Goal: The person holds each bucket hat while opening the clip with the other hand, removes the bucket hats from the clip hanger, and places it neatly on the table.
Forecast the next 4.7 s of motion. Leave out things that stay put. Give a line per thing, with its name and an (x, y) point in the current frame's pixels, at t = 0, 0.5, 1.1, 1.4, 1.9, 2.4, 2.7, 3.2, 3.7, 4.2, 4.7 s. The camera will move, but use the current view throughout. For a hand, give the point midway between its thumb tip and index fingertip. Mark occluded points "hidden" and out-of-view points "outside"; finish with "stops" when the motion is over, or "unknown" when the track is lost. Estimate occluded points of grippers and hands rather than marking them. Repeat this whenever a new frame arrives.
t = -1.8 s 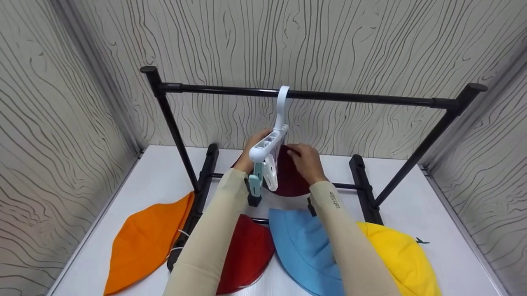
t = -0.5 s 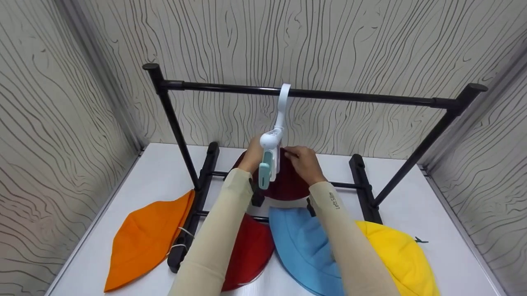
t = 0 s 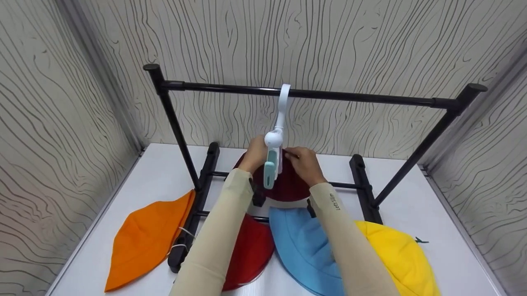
maroon bucket hat: (284, 177) (284, 177) (285, 179) (287, 179) (290, 182) (290, 182) (289, 183) (289, 185) (288, 186) (289, 184) (299, 183)
left hand: (282, 152) (282, 153) (283, 151) (283, 147) (283, 145) (283, 145) (283, 145) (283, 145) (283, 146) (285, 145) (282, 140)
right hand: (291, 159) (291, 160) (292, 160) (291, 161) (292, 163) (292, 165) (292, 165) (292, 167) (294, 168) (298, 168) (303, 165)

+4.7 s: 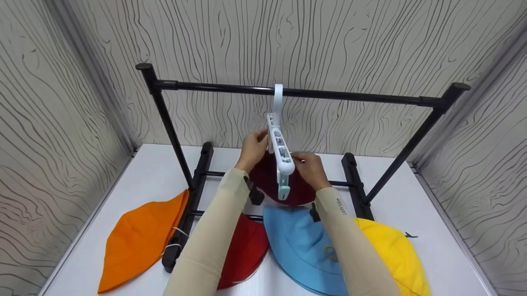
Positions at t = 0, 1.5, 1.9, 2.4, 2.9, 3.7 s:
maroon bucket hat: (292, 181) (307, 175) (318, 177) (336, 183) (360, 194) (385, 204)
left hand: (276, 139) (271, 157) (271, 169) (271, 182) (273, 195) (274, 205)
right hand: (296, 164) (325, 162) (337, 164) (360, 169) (385, 180) (421, 194)

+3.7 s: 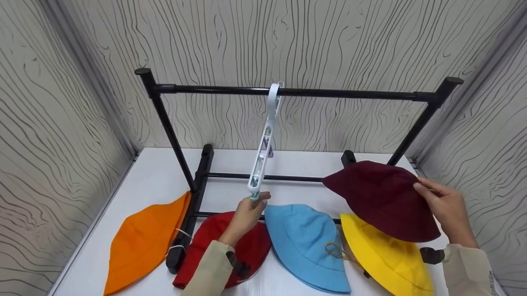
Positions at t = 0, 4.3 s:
maroon bucket hat: (385, 199) (412, 229)
left hand: (275, 204) (272, 219)
right hand: (420, 188) (450, 239)

